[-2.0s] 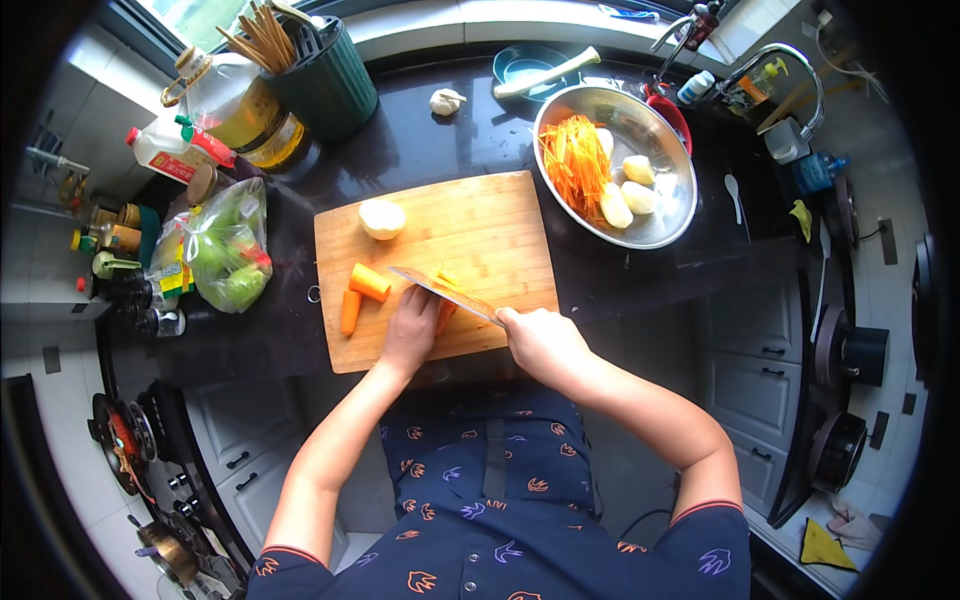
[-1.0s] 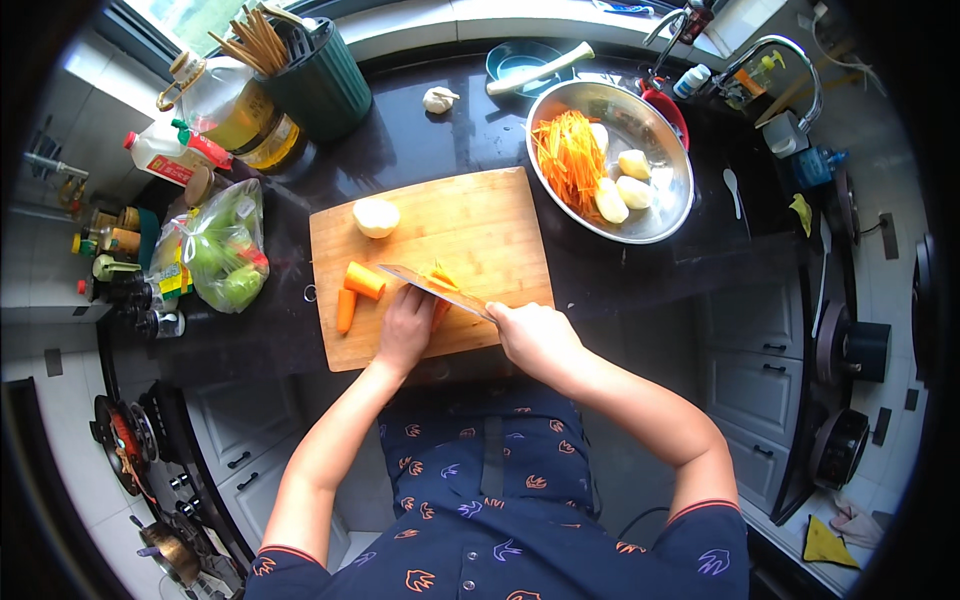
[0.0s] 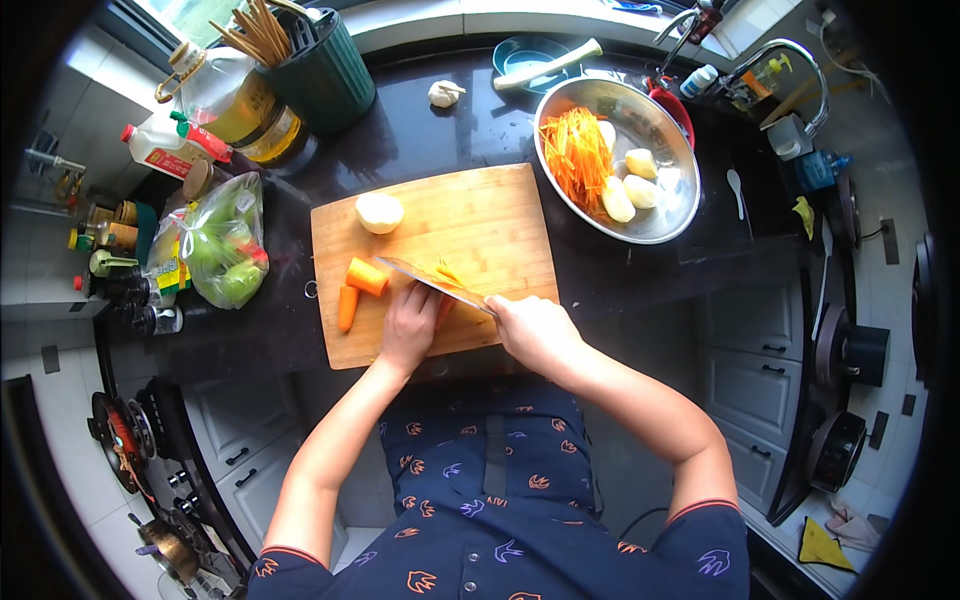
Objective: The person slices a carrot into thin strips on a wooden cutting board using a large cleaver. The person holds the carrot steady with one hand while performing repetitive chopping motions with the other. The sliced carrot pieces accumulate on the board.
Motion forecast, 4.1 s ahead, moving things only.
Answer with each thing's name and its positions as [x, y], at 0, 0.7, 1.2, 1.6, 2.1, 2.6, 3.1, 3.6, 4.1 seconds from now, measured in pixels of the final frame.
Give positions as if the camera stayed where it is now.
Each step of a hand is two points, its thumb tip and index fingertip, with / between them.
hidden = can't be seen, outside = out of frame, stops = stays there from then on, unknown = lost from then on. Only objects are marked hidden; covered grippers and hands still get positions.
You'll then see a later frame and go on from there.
large steel cleaver: [438, 283] [432, 283] [444, 295] [438, 289] [435, 286] [446, 294] [433, 286] [454, 292] [460, 300]
right hand: [502, 318]/[501, 313] [495, 316]/[496, 312] [511, 328]/[511, 324] [505, 323]/[506, 320] [498, 318]/[500, 316] [510, 326]/[514, 325] [495, 317]/[498, 316] [517, 327]/[517, 324] [525, 332]/[525, 328]

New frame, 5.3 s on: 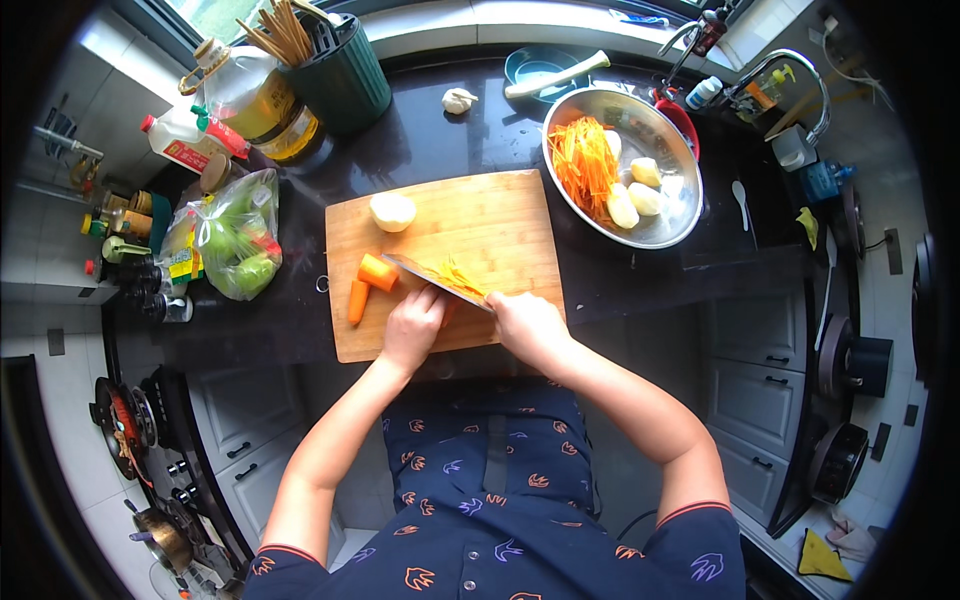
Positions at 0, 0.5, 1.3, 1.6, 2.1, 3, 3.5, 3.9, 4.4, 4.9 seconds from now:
right hand: [499, 312]/[499, 310] [516, 331]/[518, 327] [515, 326]/[517, 325] [515, 329]/[517, 326] [506, 322]/[503, 313] [504, 322]/[502, 314] [494, 313]/[496, 313] [512, 323]/[510, 319] stops

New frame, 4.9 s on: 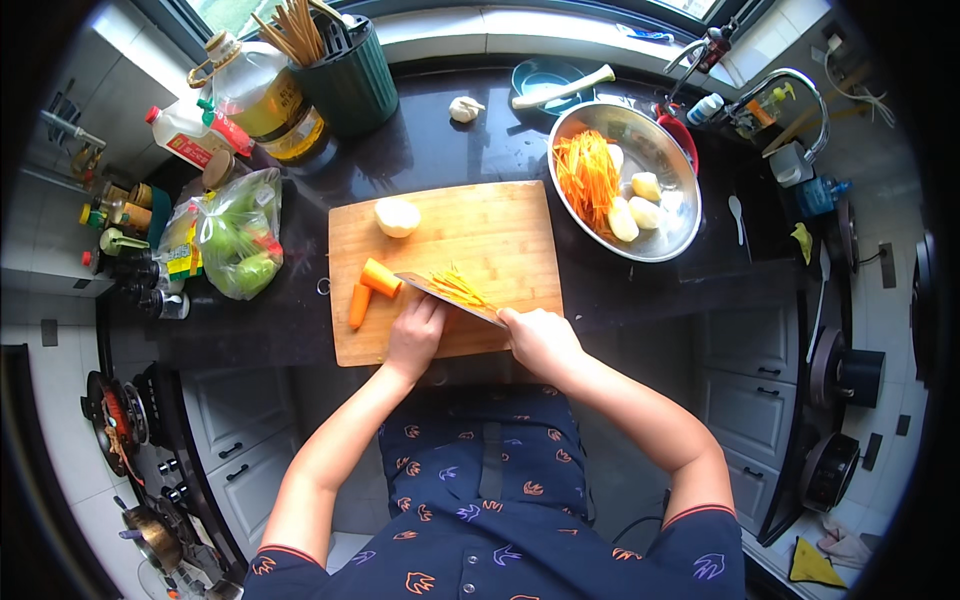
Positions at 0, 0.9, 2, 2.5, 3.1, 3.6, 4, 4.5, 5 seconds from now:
right hand: [512, 329]/[508, 322] [504, 323]/[506, 323] [512, 327]/[514, 329] [500, 318]/[500, 319] [493, 320]/[494, 319] [510, 327]/[510, 330] [488, 316]/[488, 316] [508, 324]/[509, 327] [508, 328]/[510, 330]

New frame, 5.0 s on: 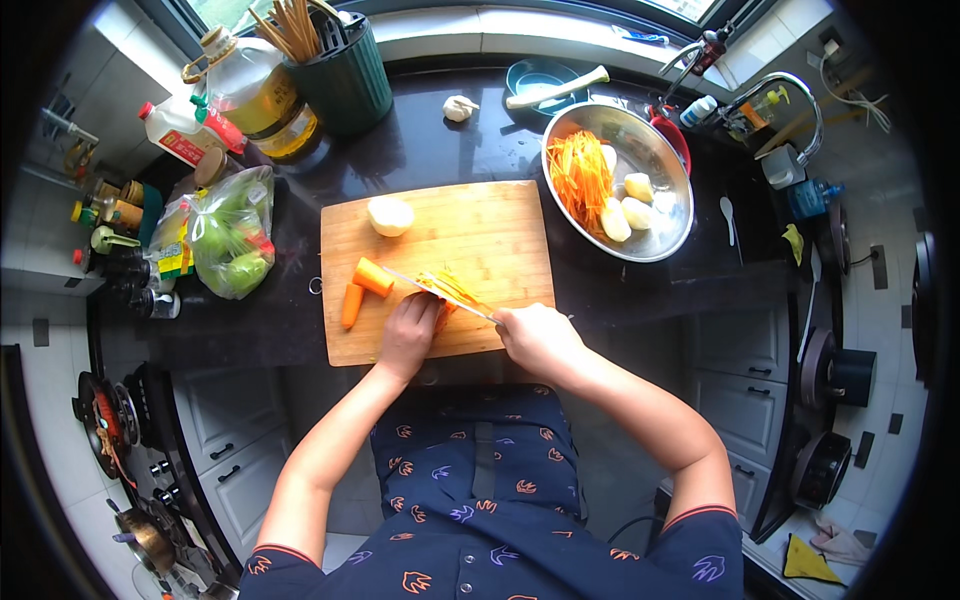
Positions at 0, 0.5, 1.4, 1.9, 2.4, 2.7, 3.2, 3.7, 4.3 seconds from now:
large steel cleaver: [444, 295] [440, 290] [440, 291] [429, 287] [427, 280] [426, 281] [442, 300] [432, 289] [438, 294]
right hand: [503, 327]/[504, 330] [496, 325]/[498, 325] [499, 324]/[502, 330] [479, 318]/[484, 321] [474, 312]/[481, 315] [476, 314]/[480, 316] [498, 332]/[499, 333] [486, 321]/[486, 322] [500, 331]/[502, 333]

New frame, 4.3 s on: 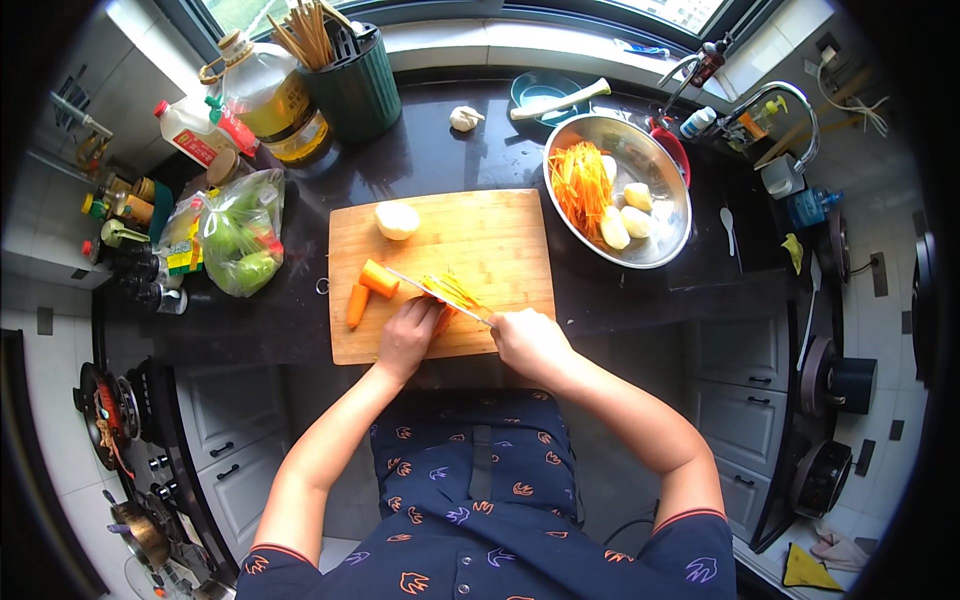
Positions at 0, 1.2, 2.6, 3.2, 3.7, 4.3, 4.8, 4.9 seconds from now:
large steel cleaver: [441, 297] [458, 272] [460, 292] [452, 283] [452, 289] [451, 289] [440, 276] [443, 277]
right hand: [500, 333]/[502, 336] [506, 313]/[505, 312] [511, 333]/[512, 334] [499, 321]/[502, 322] [500, 327]/[503, 327] [503, 324]/[503, 327] [491, 314]/[492, 318] [495, 317]/[497, 321]

